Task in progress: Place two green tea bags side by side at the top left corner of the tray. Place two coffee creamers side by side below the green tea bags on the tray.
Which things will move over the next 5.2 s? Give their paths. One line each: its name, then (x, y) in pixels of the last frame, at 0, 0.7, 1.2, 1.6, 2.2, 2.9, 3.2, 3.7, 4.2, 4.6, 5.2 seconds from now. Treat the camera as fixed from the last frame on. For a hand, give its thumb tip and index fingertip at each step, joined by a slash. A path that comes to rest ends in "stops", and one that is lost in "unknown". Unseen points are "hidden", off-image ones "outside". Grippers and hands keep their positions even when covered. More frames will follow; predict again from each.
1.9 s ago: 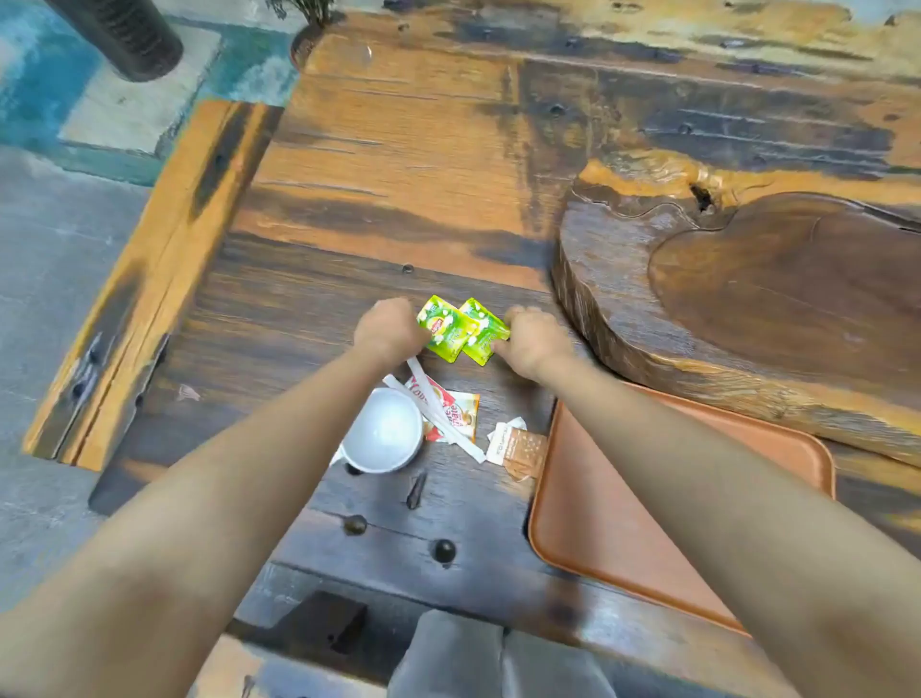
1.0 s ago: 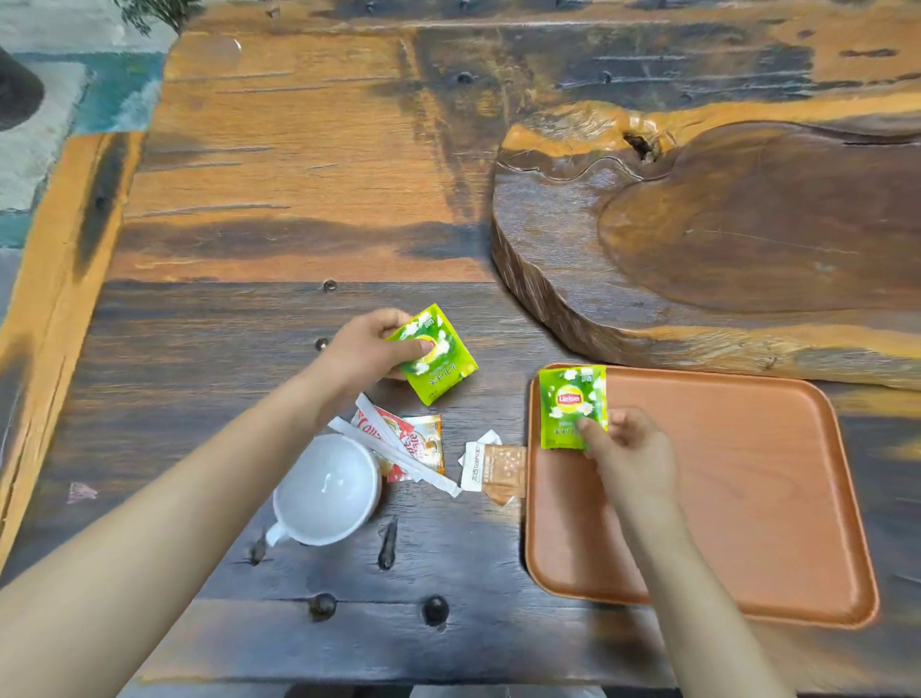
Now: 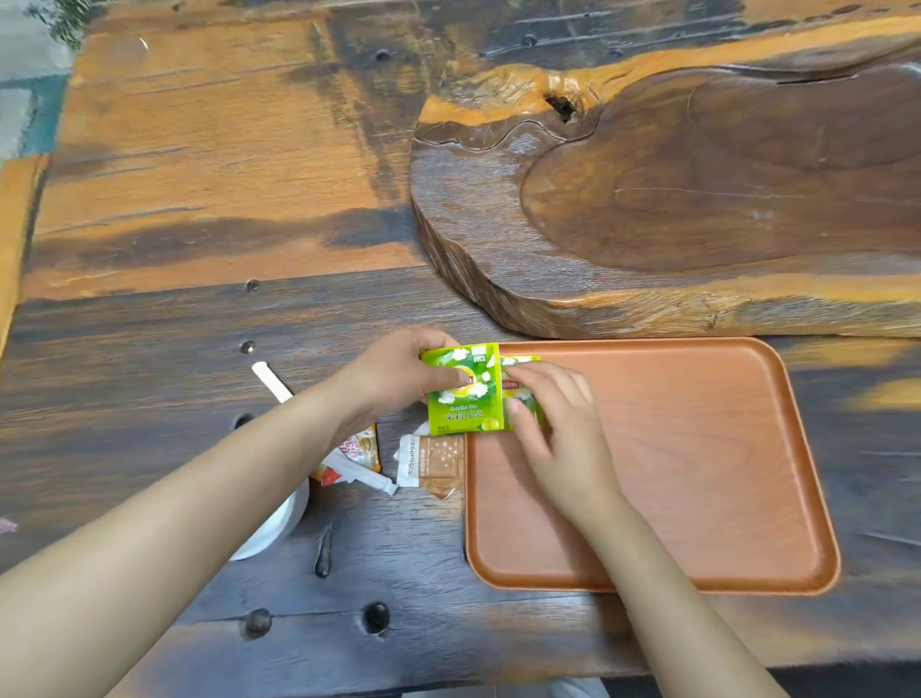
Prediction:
green Lipton tea bag: (465, 387) (509, 390) stops
green Lipton tea bag: (520, 386) (565, 392) (563, 392) (561, 388) (569, 391) stops
red and white Coffee-mate creamer packet: (355, 449) (355, 449) (355, 449) (355, 449) (353, 435) (358, 410) (407, 360) (524, 481) (512, 482) (522, 482) (578, 481)
red and white Coffee-mate creamer packet: (328, 469) (328, 469) (328, 469) (328, 469) (328, 469) (301, 441) (319, 393) (390, 391) (456, 457) (472, 470) (513, 476)
left hand: (472, 379)/(471, 370) (514, 418)/(517, 371) (514, 417)/(519, 368) (511, 416)/(516, 372) (322, 423)/(323, 399) (309, 419)/(303, 413) (314, 381)/(305, 374) (383, 374)/(386, 370) (457, 456)/(463, 440) (475, 466)/(478, 445) (498, 512)/(509, 492)
right hand: (506, 402)/(504, 371) (586, 391)/(601, 377) (551, 414)/(554, 375) (548, 408)/(555, 371) (348, 444)/(355, 398) (376, 410)/(370, 393) (429, 360)/(433, 355) (546, 492)/(549, 486) (509, 509)/(514, 475) (530, 470)/(513, 454) (590, 478)/(593, 464)

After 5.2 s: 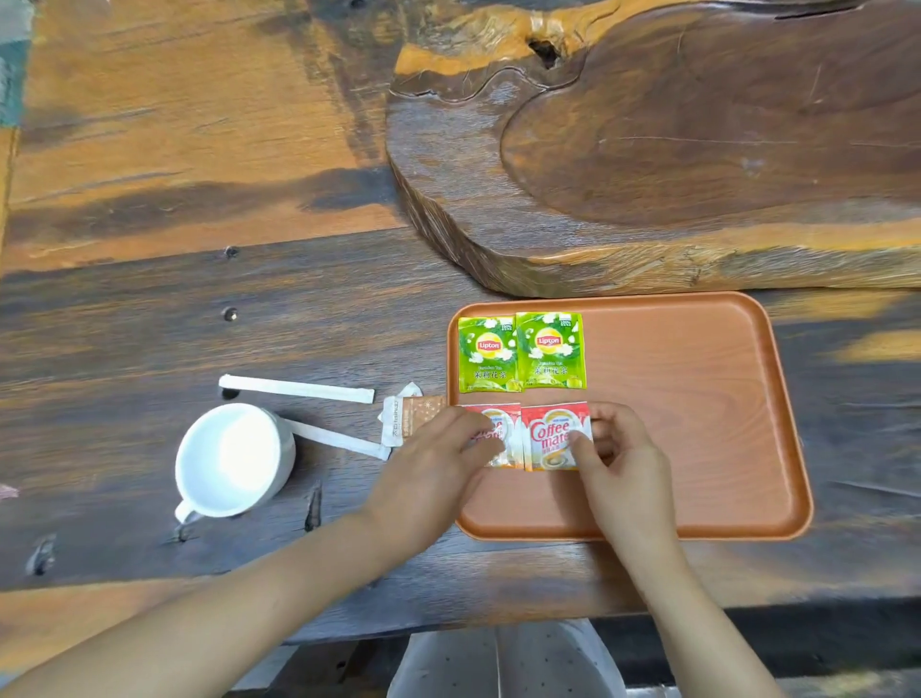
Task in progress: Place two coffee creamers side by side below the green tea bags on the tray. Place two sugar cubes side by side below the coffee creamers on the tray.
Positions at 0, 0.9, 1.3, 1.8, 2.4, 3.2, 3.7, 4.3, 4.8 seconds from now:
brown and white sugar cube packet: (414, 417) (414, 417) (414, 417) (400, 418) (438, 384) (533, 392) (555, 346) (499, 510) (493, 506)
brown and white sugar cube packet: (409, 394) (409, 394) (409, 394) (415, 401) (424, 411) (521, 432) (512, 387) (282, 437) (307, 470)
white paper-wrapped straw: (335, 439) (335, 439) (335, 439) (335, 439) (336, 456) (382, 473) (446, 510) (240, 604) (265, 626)
white paper-wrapped straw: (296, 389) (296, 389) (296, 389) (300, 387) (327, 426) (402, 432) (447, 453) (287, 520) (306, 541)
left hand: (481, 468)/(492, 450) (475, 465)/(490, 449) (389, 419)/(403, 395) (318, 393)/(332, 379) (350, 437)/(365, 429) (458, 343)/(475, 356) (500, 372)/(508, 344) (283, 425)/(285, 420) (309, 453)/(306, 457)
right hand: (571, 434)/(573, 419) (572, 429)/(584, 422) (574, 421)/(587, 413) (405, 408)/(415, 372) (424, 382)/(447, 372) (527, 379)/(542, 344) (565, 352)/(567, 350) (509, 504)/(509, 500) (511, 512)/(496, 482)

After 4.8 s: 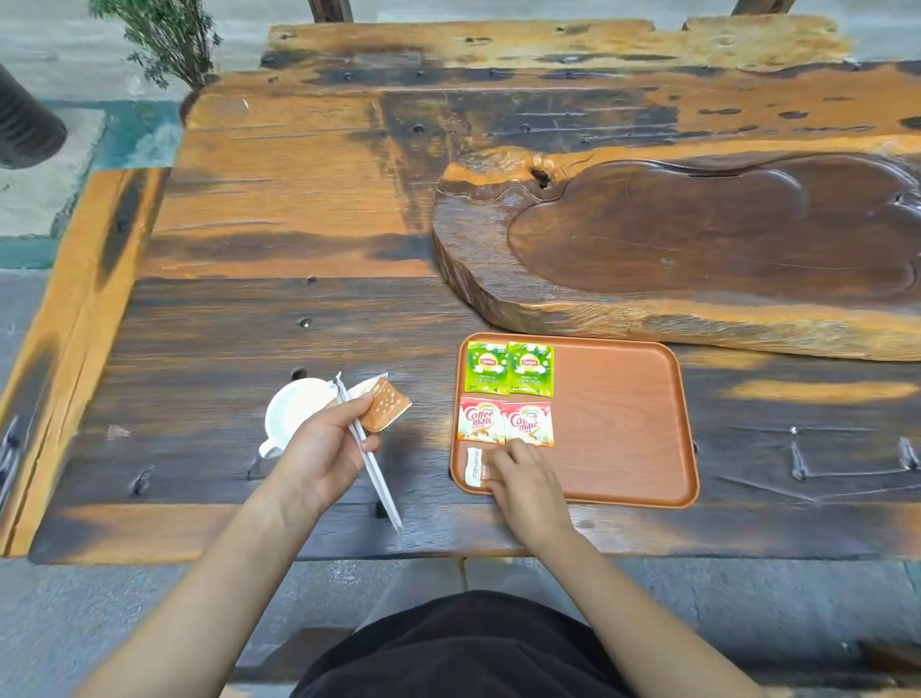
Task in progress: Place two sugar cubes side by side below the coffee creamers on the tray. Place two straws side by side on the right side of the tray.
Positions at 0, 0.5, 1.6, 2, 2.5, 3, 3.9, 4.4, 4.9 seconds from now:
brown and white sugar cube packet: (380, 403) (445, 429) (492, 441) (553, 462) (524, 467) stops
white paper-wrapped straw: (370, 456) (410, 474) (439, 470) (419, 465) (404, 488) (428, 469) (608, 386) (582, 419) (583, 423)
white paper-wrapped straw: (366, 456) (405, 473) (434, 469) (414, 464) (399, 487) (423, 468) (528, 382) (497, 397) (562, 401)
left hand: (377, 399)/(379, 397) (439, 423)/(446, 414) (484, 417)/(483, 420) (441, 406)/(445, 406) (423, 426)/(430, 425) (436, 411)/(450, 412) (535, 368)/(545, 356) (503, 384)/(514, 372) (572, 390)/(580, 377)
right hand: (494, 474)/(485, 453) (483, 430)/(477, 433) (509, 433)/(503, 438) (554, 453)/(558, 457) (533, 461)/(547, 454) (543, 441)/(555, 441) (607, 409)/(615, 417) (599, 448)/(592, 448) (580, 408)/(581, 418)

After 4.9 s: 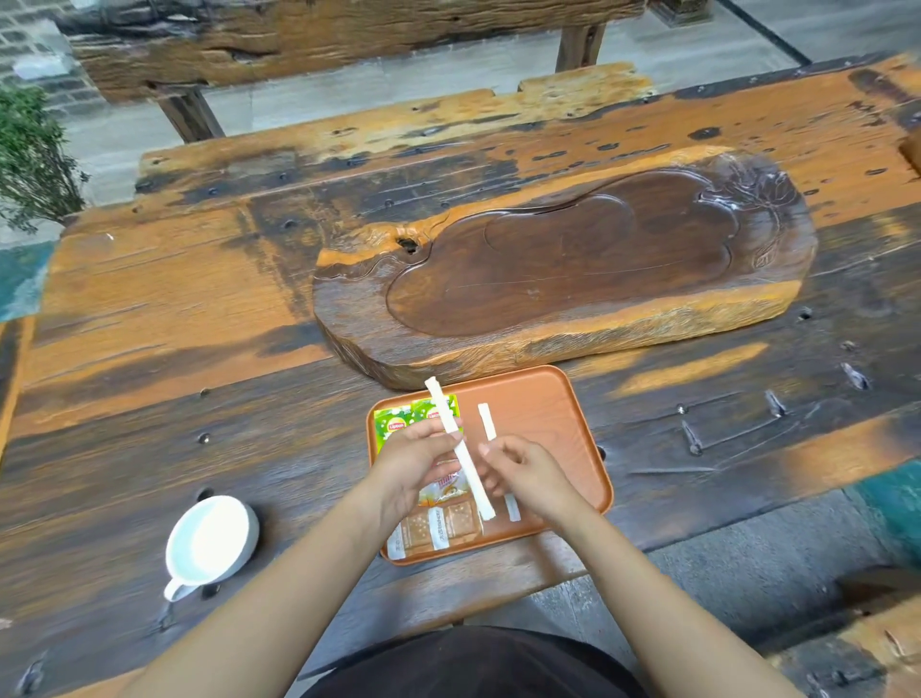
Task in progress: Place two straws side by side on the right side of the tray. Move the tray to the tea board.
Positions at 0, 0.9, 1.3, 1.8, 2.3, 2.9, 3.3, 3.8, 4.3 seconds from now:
green Lipton tea bag: (394, 423) (394, 423) (394, 423) (394, 423) (394, 423) (374, 375) (415, 260) (469, 252) (485, 241)
green Lipton tea bag: (436, 412) (436, 412) (436, 412) (436, 412) (436, 412) (422, 362) (460, 252) (507, 246) (522, 236)
red and white Coffee-mate creamer packet: (450, 484) (450, 484) (450, 484) (450, 484) (450, 484) (433, 420) (469, 299) (518, 282) (534, 270)
red and white Coffee-mate creamer packet: (398, 486) (398, 486) (398, 486) (398, 486) (398, 486) (379, 431) (419, 304) (477, 290) (494, 278)
brown and white sugar cube packet: (410, 535) (410, 535) (410, 535) (410, 535) (410, 535) (388, 488) (427, 352) (485, 330) (502, 317)
brown and white sugar cube packet: (455, 524) (455, 524) (455, 524) (455, 524) (455, 524) (440, 473) (473, 342) (525, 319) (542, 305)
white paper-wrapped straw: (497, 455) (497, 455) (497, 455) (497, 455) (497, 455) (492, 404) (522, 288) (564, 271) (577, 258)
white paper-wrapped straw: (460, 448) (519, 442) (539, 452) (540, 456) (538, 457) (542, 397) (566, 285) (601, 268) (611, 255)
orange-brown plastic tray: (489, 462) (489, 462) (489, 462) (487, 460) (486, 460) (478, 405) (511, 290) (554, 276) (566, 267)
left hand: (463, 436)/(467, 422) (467, 428)/(468, 417) (374, 490)/(358, 483) (373, 500)/(374, 494) (372, 500)/(377, 495) (353, 455)/(348, 444) (395, 319)/(391, 308) (455, 300)/(452, 291) (475, 285)/(471, 280)
right hand: (478, 450)/(480, 459) (524, 455)/(528, 456) (548, 460)/(546, 464) (554, 460)/(551, 463) (599, 448)/(594, 447) (603, 384)/(599, 385) (623, 280)/(618, 276) (651, 260)/(646, 261) (658, 250)/(655, 252)

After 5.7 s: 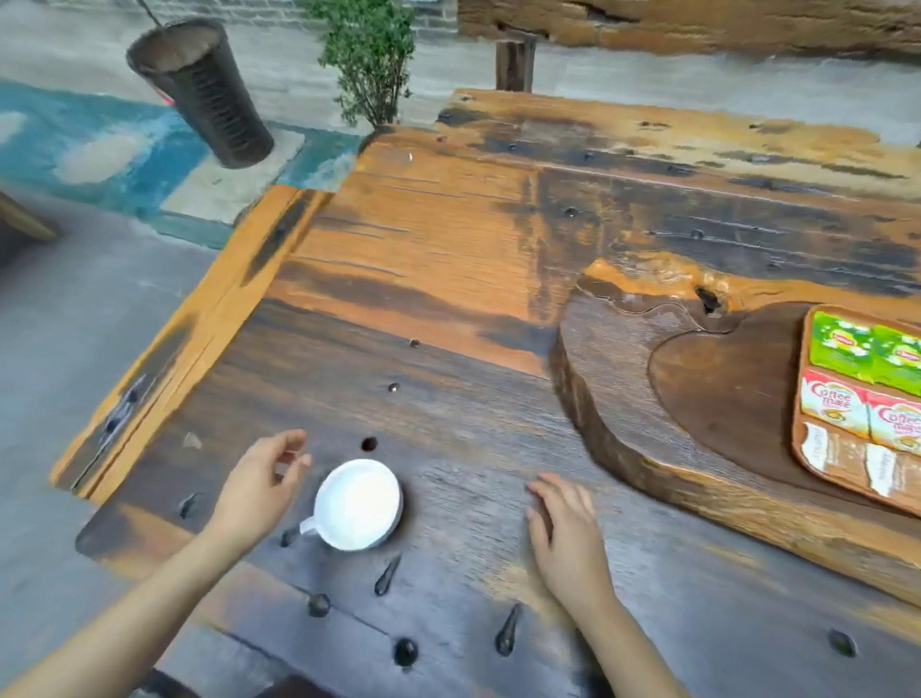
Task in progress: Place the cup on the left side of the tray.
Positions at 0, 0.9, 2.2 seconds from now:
white ceramic cup: (358, 504) (409, 493) (746, 376)
left hand: (304, 458)/(303, 438) (357, 504)/(362, 511) (693, 364)/(703, 375)
right hand: (534, 508)/(527, 485) (513, 518)/(516, 467) (631, 575)/(631, 526)

